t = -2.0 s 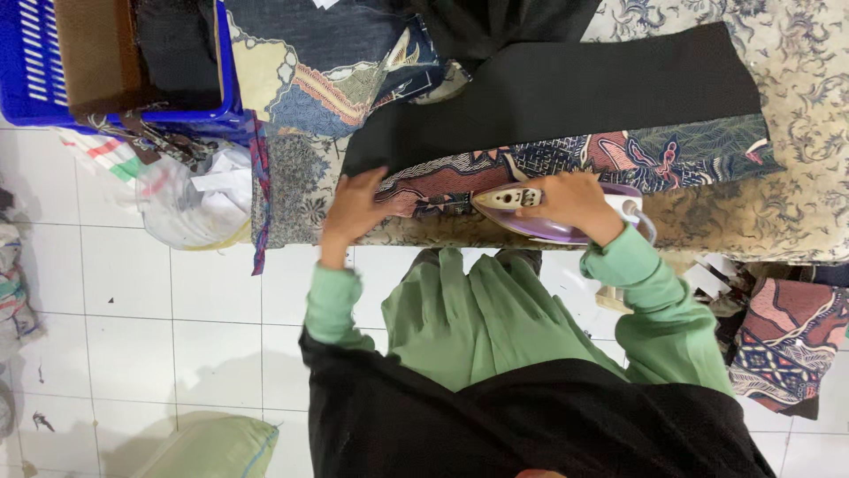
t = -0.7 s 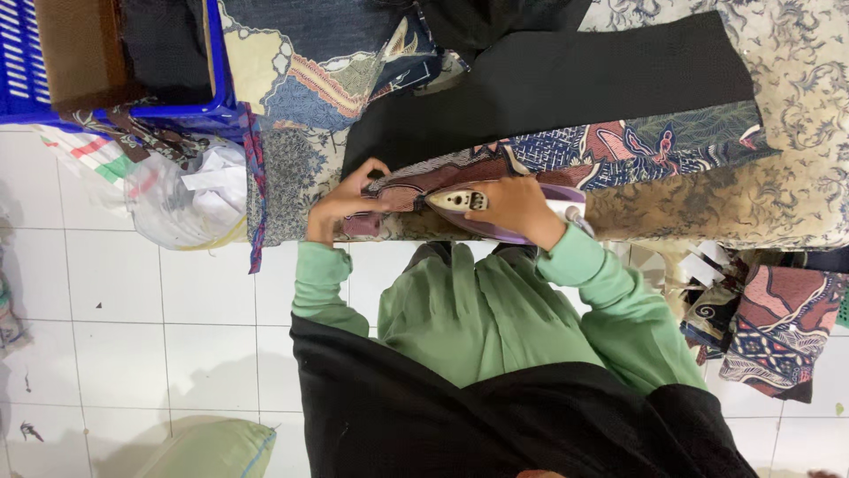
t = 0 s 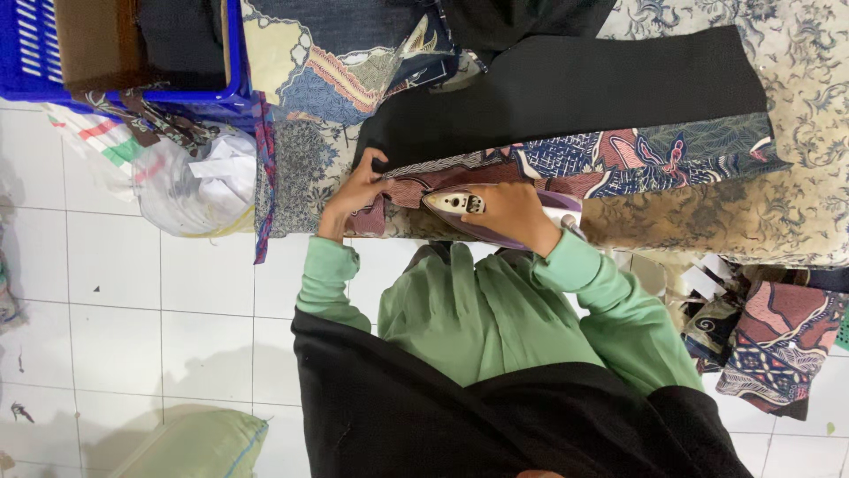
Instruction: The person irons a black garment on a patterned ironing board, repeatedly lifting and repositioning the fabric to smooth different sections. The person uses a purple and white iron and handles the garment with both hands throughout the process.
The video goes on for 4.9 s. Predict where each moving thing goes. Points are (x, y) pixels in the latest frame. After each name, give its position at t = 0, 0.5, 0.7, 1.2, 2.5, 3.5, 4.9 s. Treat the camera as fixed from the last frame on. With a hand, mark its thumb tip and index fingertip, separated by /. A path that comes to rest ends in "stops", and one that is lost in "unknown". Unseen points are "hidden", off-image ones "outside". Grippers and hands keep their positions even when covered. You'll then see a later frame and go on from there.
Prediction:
purple and white iron: (500, 210) (495, 210) (490, 212) (459, 211) (606, 194) (806, 191) outside
black and batik garment piece: (564, 119) (562, 120) (563, 121) (558, 126) (558, 126) (550, 129) (555, 151)
left hand: (395, 182)/(386, 159) (395, 191)/(384, 165) (391, 191)/(374, 166) (351, 167)/(346, 155) (501, 129)/(503, 101) (646, 146)/(636, 131) (704, 228)/(694, 212)
right hand: (464, 218)/(471, 198) (458, 222)/(464, 193) (451, 224)/(459, 196) (424, 222)/(433, 200) (567, 211)/(570, 196) (785, 188)/(795, 161) (848, 267)/outside

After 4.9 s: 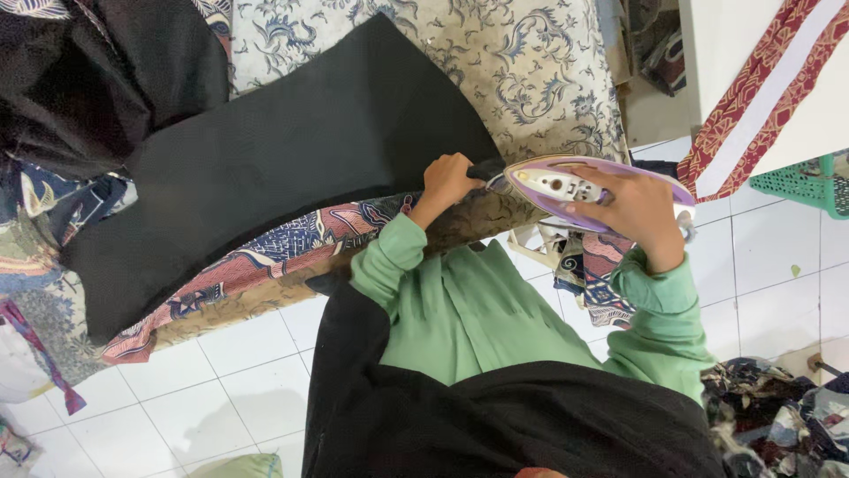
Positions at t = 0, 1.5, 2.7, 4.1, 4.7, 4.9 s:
purple and white iron: (594, 194) (556, 171) (494, 198) (434, 220) (417, 222) (410, 222)
black and batik garment piece: (285, 186) (273, 183) (283, 185) (286, 182) (295, 168) (298, 162)
left hand: (483, 185)/(472, 171) (444, 208)/(433, 187) (387, 233)/(381, 217) (343, 207)/(324, 174) (340, 240)/(327, 226) (344, 241)/(330, 225)
right hand: (567, 210)/(576, 168) (526, 204)/(510, 169) (465, 230)/(455, 199) (407, 247)/(400, 216) (390, 249)/(384, 216) (384, 251)/(378, 220)

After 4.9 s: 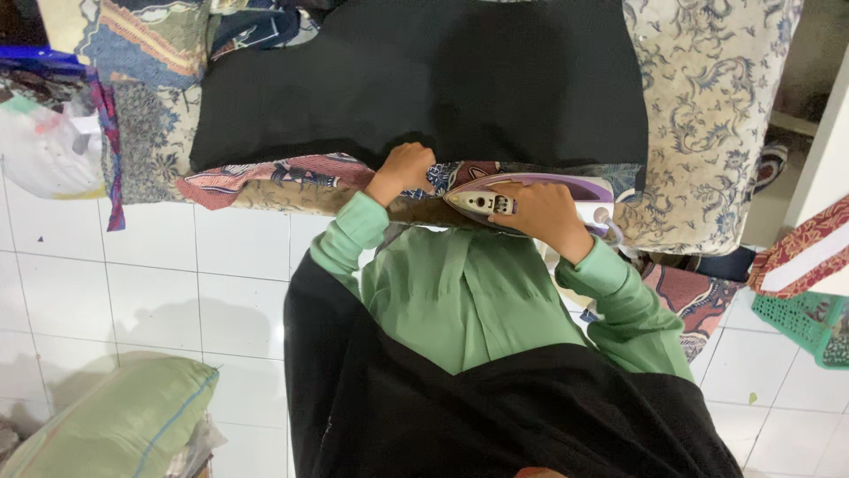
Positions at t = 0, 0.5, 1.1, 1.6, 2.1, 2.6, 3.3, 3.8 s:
purple and white iron: (531, 203) (515, 201) (459, 190) (432, 193) (394, 190) (378, 191) (365, 192) (349, 191)
black and batik garment piece: (424, 100) (426, 104) (421, 106) (418, 106) (414, 102) (401, 104) (427, 98) (417, 98)
left hand: (428, 194)/(421, 173) (361, 194)/(353, 172) (362, 197)/(355, 172) (325, 189)/(318, 165) (319, 191)/(320, 164) (293, 145)/(264, 98) (279, 181)/(290, 153) (277, 178)/(279, 149)
right hand: (491, 219)/(497, 188) (479, 217)/(485, 185) (427, 211)/(430, 179) (401, 214)/(403, 181) (366, 213)/(369, 178) (353, 213)/(357, 178) (344, 211)/(346, 178) (325, 209)/(328, 174)

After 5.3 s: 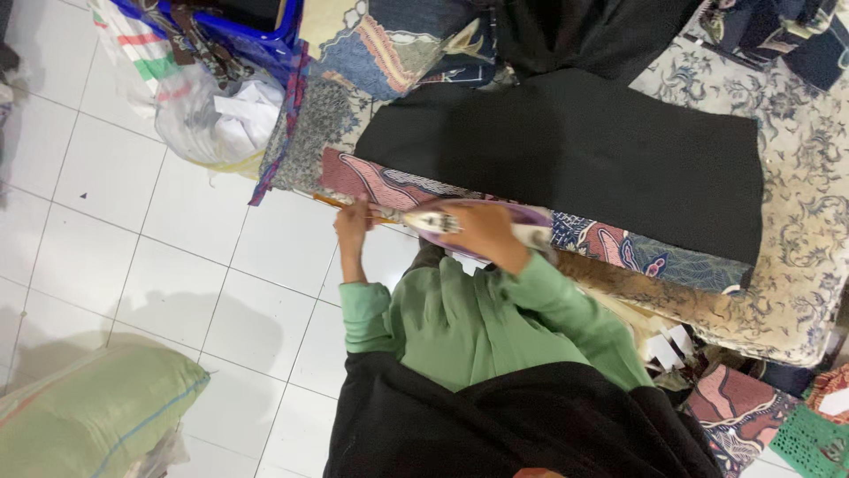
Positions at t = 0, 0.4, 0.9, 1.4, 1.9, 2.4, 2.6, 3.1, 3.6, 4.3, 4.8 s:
purple and white iron: (475, 226) (700, 229) (821, 278) outside stops
black and batik garment piece: (550, 173) (554, 157) (836, 226) (776, 227) (825, 402) outside outside outside outside stops
left hand: (360, 198)/(368, 212) (400, 181)/(395, 188) (678, 276)/(692, 255) (564, 181)/(576, 149) (659, 341)/(682, 326) outside outside (678, 422)/(683, 431) (662, 389)/(673, 387) (550, 174)/(561, 162) (581, 82)/(566, 89)
right hand: (438, 242)/(441, 206) (712, 228)/(741, 200) outside/(841, 291) (684, 265)/(695, 267) (670, 416)/(677, 399) outside outside outside outside (838, 431)/outside (813, 381)/outside

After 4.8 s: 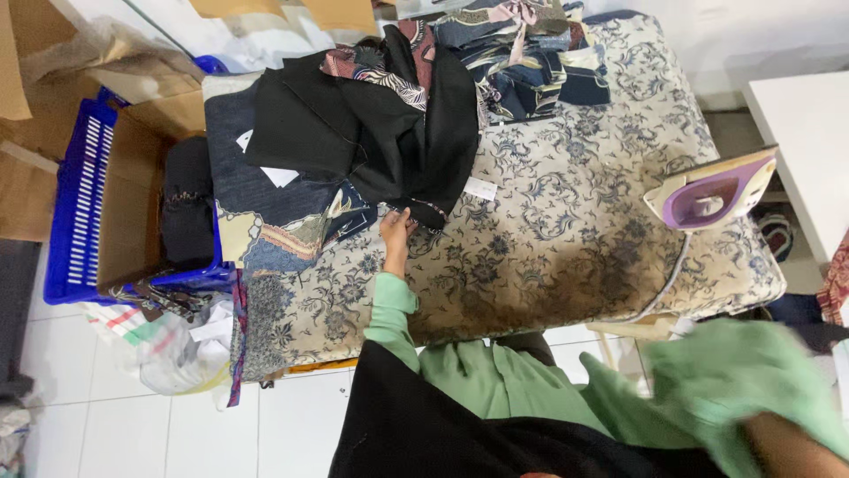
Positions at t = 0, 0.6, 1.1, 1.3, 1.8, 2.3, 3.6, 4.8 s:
black and batik garment piece: (418, 133) (423, 135) (422, 137) (422, 142) (500, 210) (455, 252) (488, 251) (490, 165)
pink batik and black fabric piece: hidden hidden hidden hidden hidden hidden (185, 261) (406, 113)
left hand: (409, 204)/(404, 212) (385, 193)/(363, 191) (392, 195)/(391, 207) (436, 221)/(428, 227) (449, 240)/(423, 219) (343, 274)/(319, 263) (167, 253)/(132, 285) (330, 224)/(336, 212)
right hand: (645, 290)/(680, 262) (446, 257)/(446, 217) (444, 259)/(446, 223) (450, 258)/(465, 214) (580, 208)/(585, 191) (565, 227)/(571, 201) (601, 237)/(598, 222) (758, 125)/(775, 107)

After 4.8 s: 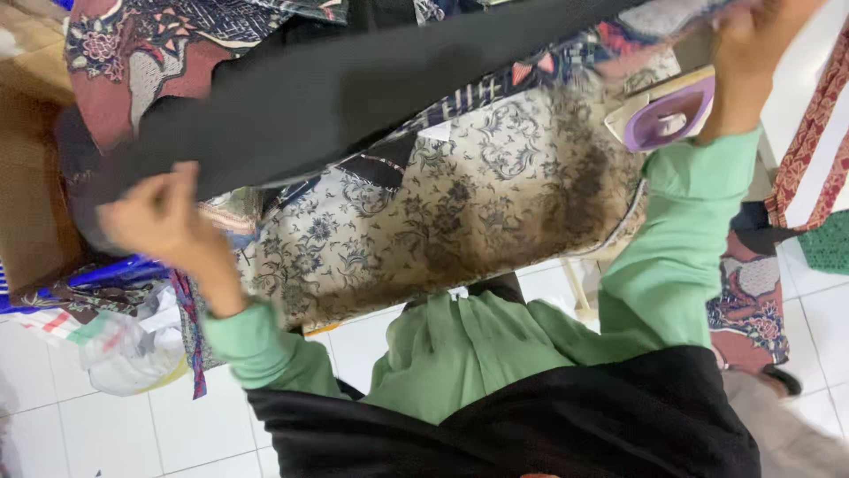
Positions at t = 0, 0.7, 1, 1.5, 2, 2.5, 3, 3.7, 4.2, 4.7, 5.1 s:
purple and white iron: (667, 114) (667, 114) (667, 114) (667, 114) (667, 114) (667, 114) (710, 94) (723, 98) (727, 106) (711, 107) (708, 115)
black and batik garment piece: (398, 93) (388, 169) (401, 160) (430, 170) (425, 173) (381, 190) (389, 181) (414, 171) (413, 174) (449, 162) (449, 162)
left hand: (196, 195)/(199, 178) (377, 283)/(369, 260) (324, 271)/(329, 248) (302, 277)/(304, 264) (356, 242)/(346, 216) (555, 209)/(543, 185) (563, 212)/(556, 195) (567, 170)/(570, 161) (546, 160)/(551, 149) (325, 308)/(320, 295) (381, 246)/(344, 255)
right hand: (732, 20)/outside (572, 199)/(563, 183) (566, 200)/(560, 191) (587, 169)/(587, 169) (580, 154)/(586, 146) (651, 166)/(685, 152) (648, 153)/(682, 132) (655, 152)/(686, 134) (667, 160)/(699, 132) (657, 160)/(690, 132) (660, 161)/(692, 134)

